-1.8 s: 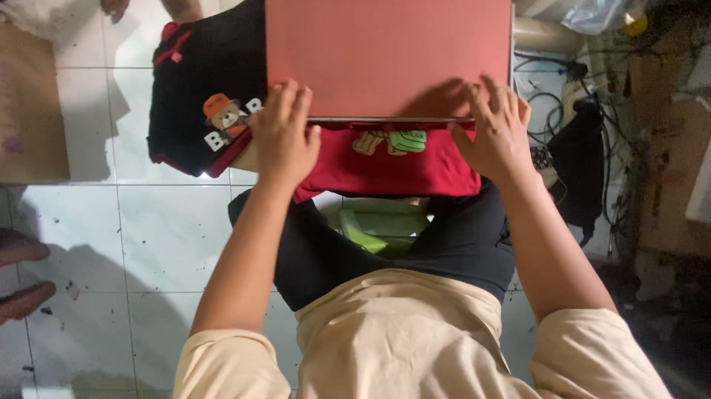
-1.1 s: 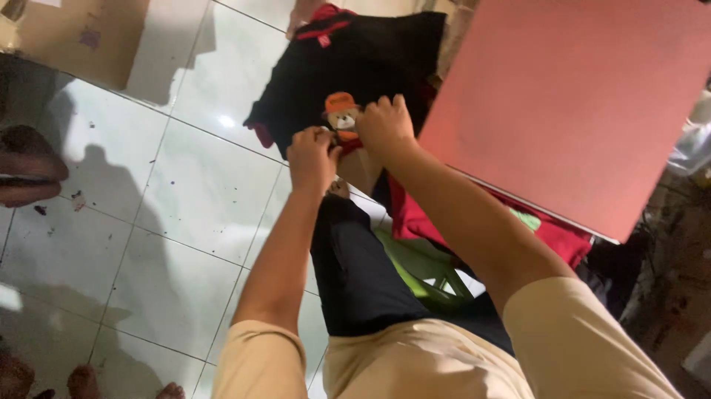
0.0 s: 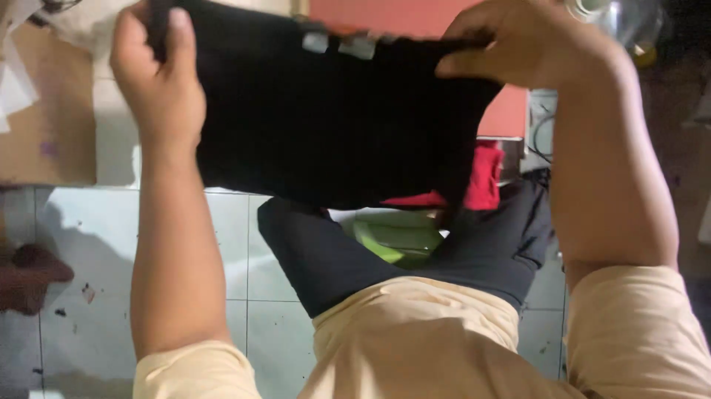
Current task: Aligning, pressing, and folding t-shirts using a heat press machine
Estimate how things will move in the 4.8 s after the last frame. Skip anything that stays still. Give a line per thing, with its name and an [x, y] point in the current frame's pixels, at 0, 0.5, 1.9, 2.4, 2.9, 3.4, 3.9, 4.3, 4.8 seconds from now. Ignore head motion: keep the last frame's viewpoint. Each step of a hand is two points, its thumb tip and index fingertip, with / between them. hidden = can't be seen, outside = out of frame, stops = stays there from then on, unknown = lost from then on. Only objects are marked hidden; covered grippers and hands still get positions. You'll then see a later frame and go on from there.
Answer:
black bear-print t-shirt: [333, 116] [430, 41] [464, 62] [427, 29] [431, 32] [433, 62] [426, 74] [435, 58] [450, 23]
left hand: [178, 19]/[170, 6] [322, 93]/[330, 86] [347, 39]/outside [343, 70]/[336, 66] [341, 65]/[334, 70] [326, 91]/[323, 96] [336, 106]/[322, 101] [334, 88]/[326, 76] [333, 62]/[338, 42]
right hand: [454, 65]/[453, 51] [498, 109]/[491, 93] [572, 60]/outside [483, 87]/[490, 67] [506, 79]/[505, 78] [518, 105]/[518, 86] [504, 105]/[514, 104] [516, 93]/[533, 77] [542, 76]/[541, 59]

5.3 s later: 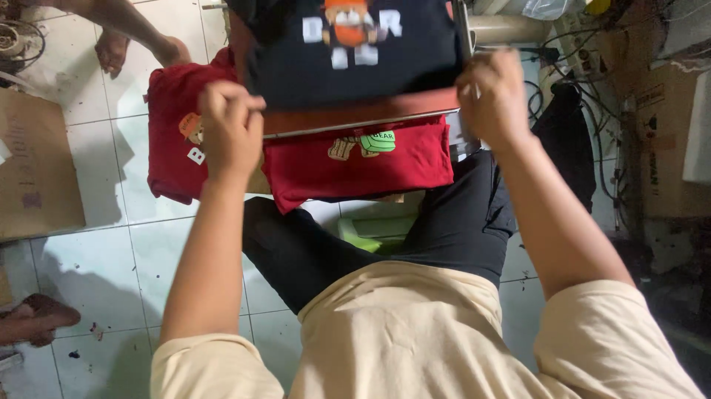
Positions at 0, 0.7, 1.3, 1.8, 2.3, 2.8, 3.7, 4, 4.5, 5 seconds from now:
black bear-print t-shirt: [351, 42] [353, 60] [354, 23] [354, 73] [356, 89] [356, 91] [360, 129] [363, 154] [356, 165] [356, 165]
left hand: [250, 111]/[259, 107] [274, 103]/[258, 93] [247, 51]/[239, 38] [264, 142]/[268, 133] [283, 100]/[284, 87] [276, 91]/[266, 91] [263, 157]/[271, 139] [284, 181]/[287, 180] [329, 171]/[330, 138] [329, 182]/[316, 149]
right hand: [467, 82]/[460, 85] [444, 75]/[452, 61] [477, 24]/[476, 4] [457, 115]/[453, 106] [442, 77]/[437, 63] [443, 65]/[448, 62] [453, 130]/[453, 121] [447, 166]/[446, 153] [384, 159]/[381, 134] [394, 172]/[396, 140]

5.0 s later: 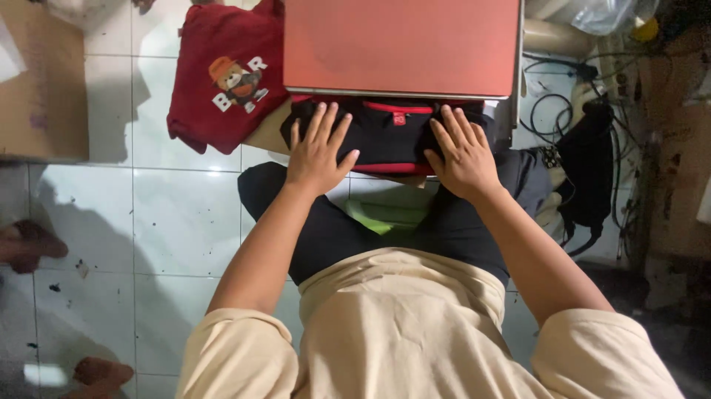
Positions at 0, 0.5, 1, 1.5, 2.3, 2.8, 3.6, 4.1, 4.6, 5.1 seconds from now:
red bear-print t-shirt: [230, 78] [230, 78] [208, 75] [189, 70] [257, 79] outside [386, 34] [391, 21] outside outside
left hand: [356, 152]/[348, 115] [243, 134]/[232, 127] [196, 132]/[199, 129] [198, 108]/[187, 113] [88, 50]/[79, 44] outside [317, 47]/[297, 38] [299, 11]/[296, 17] outside outside
right hand: [425, 153]/[433, 120] [260, 83]/[270, 88] [251, 96]/[252, 95] [241, 71]/[230, 65] [387, 63]/[385, 39] outside [469, 51]/[482, 45] [482, 19]/[483, 25] [546, 23]/outside outside

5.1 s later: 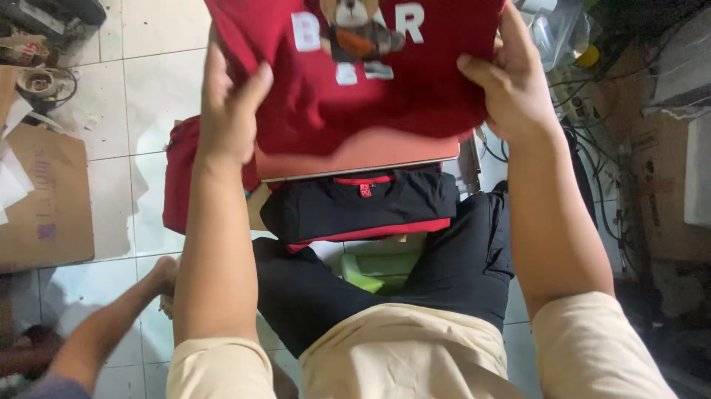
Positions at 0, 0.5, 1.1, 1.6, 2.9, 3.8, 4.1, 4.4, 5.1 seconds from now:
red bear-print t-shirt: [358, 61] [353, 57] [362, 70] [361, 85] [364, 83] [369, 110] [370, 123] [368, 123] [364, 120]
left hand: [267, 71]/[237, 12] [300, 115]/[288, 114] [295, 117]/[286, 113] [289, 148]/[271, 127] [315, 142]/[297, 121] [285, 178]/[264, 176] [288, 194]/[268, 192] [300, 189]/[278, 182] [297, 192]/[280, 184]
right hand: [462, 69]/outside [429, 97]/[432, 90] [447, 111]/[452, 110] [444, 138]/[457, 128] [417, 126]/[421, 114] [455, 153]/[471, 158] [456, 173]/[473, 174] [450, 170]/[468, 162] [448, 177]/[460, 169]

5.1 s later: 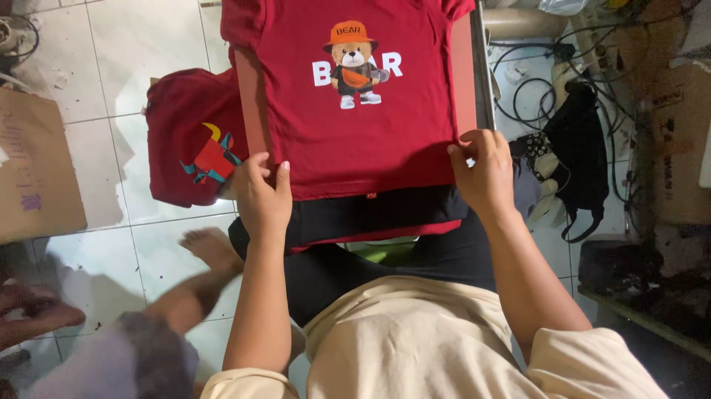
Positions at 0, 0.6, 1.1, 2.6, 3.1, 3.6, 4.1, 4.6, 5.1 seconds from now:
red bear-print t-shirt: [358, 89] [357, 49] [350, 21] outside stops
left hand: [287, 168]/[268, 160] [284, 178]/[252, 156] [290, 177]/[253, 154] [346, 106]/[342, 77] [348, 100]/[338, 73] [350, 95]/[347, 62] outside unknown
right hand: [449, 150]/[462, 142] [440, 172]/[474, 122] [441, 163]/[470, 124] [370, 105]/[373, 71] [374, 99]/[378, 68] [383, 94]/[381, 68] outside unknown

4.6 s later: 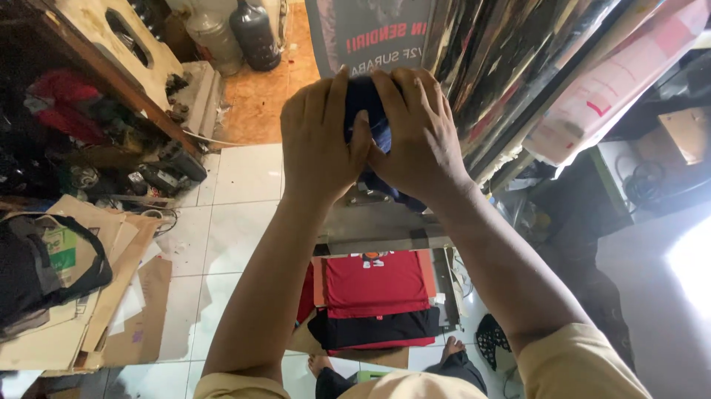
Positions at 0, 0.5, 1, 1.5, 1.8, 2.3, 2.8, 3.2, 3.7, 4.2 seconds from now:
heat press lid with blue cloth-wrapped handle: [369, 155] [380, 164] [371, 212] [375, 228] [371, 228] [374, 230] [374, 231] [372, 234] [372, 234] [379, 188]
left hand: [365, 121]/[348, 76] [375, 151]/[361, 114] [365, 276]/[363, 262] [368, 285]/[366, 272] [368, 282]/[365, 271] [367, 285]/[365, 273] [366, 286]/[364, 274] [366, 286]/[363, 274] [368, 283]/[363, 269] [372, 183]/[364, 156]

